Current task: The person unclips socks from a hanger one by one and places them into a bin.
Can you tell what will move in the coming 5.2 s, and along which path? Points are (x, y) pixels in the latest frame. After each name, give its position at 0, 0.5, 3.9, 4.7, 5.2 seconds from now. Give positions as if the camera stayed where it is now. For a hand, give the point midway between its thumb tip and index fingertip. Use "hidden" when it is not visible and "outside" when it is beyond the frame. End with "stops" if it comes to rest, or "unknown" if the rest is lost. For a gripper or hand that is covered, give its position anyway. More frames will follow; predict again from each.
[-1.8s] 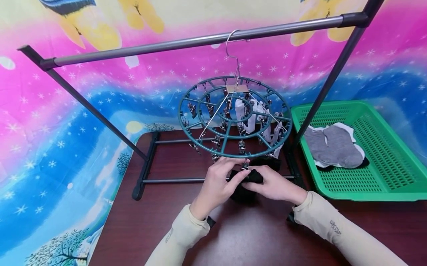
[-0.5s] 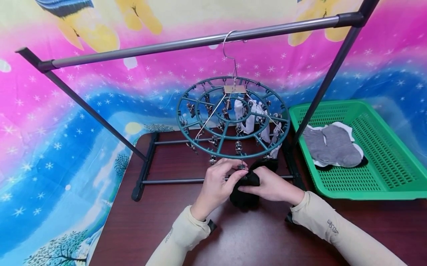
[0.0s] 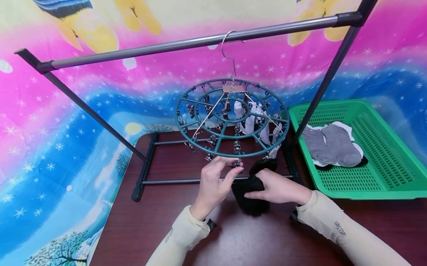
black sock: (250, 195) (271, 184) (332, 126) (333, 126) (320, 130)
left hand: (244, 165) (239, 163) (235, 165) (234, 165) (225, 163)
right hand: (250, 197) (269, 183) (307, 131) (309, 133) (317, 126)

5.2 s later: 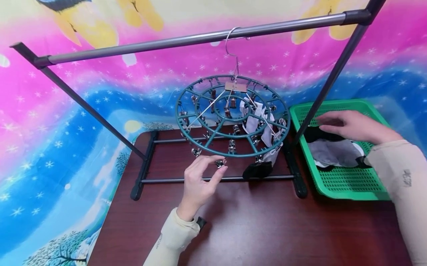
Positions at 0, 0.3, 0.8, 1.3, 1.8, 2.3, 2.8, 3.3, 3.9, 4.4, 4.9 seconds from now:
black sock: (258, 171) (258, 171) (258, 171) (241, 186) (241, 189) (247, 194) (249, 194) (254, 191) (279, 183) (305, 169) (329, 153)
left hand: (227, 163) (222, 159) (209, 154) (211, 154) (233, 166) (242, 166) (244, 168) (239, 167) (235, 165) stops
right hand: (319, 126) (302, 154) (263, 171) (243, 183) (237, 179) (237, 178) (238, 181) (250, 189) (279, 185) (302, 163) (331, 146)

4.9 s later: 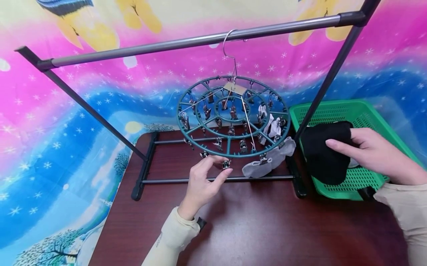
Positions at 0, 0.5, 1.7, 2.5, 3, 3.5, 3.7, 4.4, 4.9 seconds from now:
black sock: (326, 153) (347, 140) (373, 128) (324, 138) (330, 153) (328, 157) (328, 157) (331, 155) (331, 155)
right hand: (330, 146) (354, 133) (391, 122) (332, 136) (320, 150) (317, 159) (317, 160) (318, 150) (308, 146)

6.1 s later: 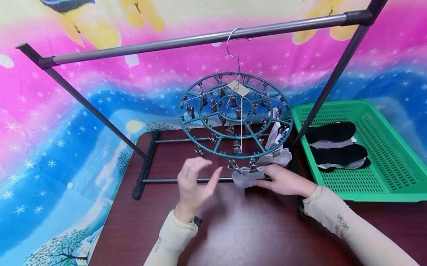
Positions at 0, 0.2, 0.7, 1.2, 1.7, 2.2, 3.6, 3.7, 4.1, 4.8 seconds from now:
gray sock: (248, 177) (254, 186) (264, 184) (276, 187) (283, 193) (283, 192) (285, 197) (290, 198) (297, 196) (345, 145)
left hand: (220, 165) (241, 178) (244, 169) (248, 168) (259, 162) (267, 165) (265, 164) (264, 163) (259, 165) (257, 164)
right hand: (256, 184) (257, 189) (266, 190) (283, 194) (285, 194) (286, 195) (287, 199) (289, 200) (297, 195) (341, 136)

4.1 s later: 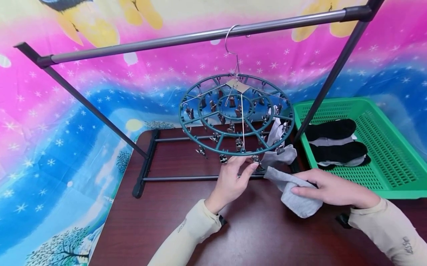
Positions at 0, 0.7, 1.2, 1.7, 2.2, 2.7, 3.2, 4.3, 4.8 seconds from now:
gray sock: (296, 194) (344, 143) (329, 125) (319, 129) (320, 138) (321, 139) stops
left hand: (259, 163) (256, 163) (256, 161) (255, 161) (255, 161) (255, 161) (253, 160) (245, 162) (232, 159)
right hand: (297, 193) (340, 134) (326, 115) (321, 116) (319, 136) (320, 140) (324, 146) (314, 143) (295, 159)

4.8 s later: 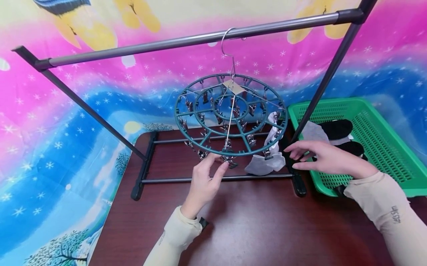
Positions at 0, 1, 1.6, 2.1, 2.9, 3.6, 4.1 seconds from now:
gray sock: (264, 165) (242, 172) (236, 183) (241, 186) (259, 185) (263, 183) (279, 196)
left hand: (230, 160) (204, 150) (210, 158) (241, 163) (245, 158) (236, 157) (230, 155)
right hand: (293, 160) (250, 175) (243, 186) (243, 189) (260, 180) (270, 185) (282, 188)

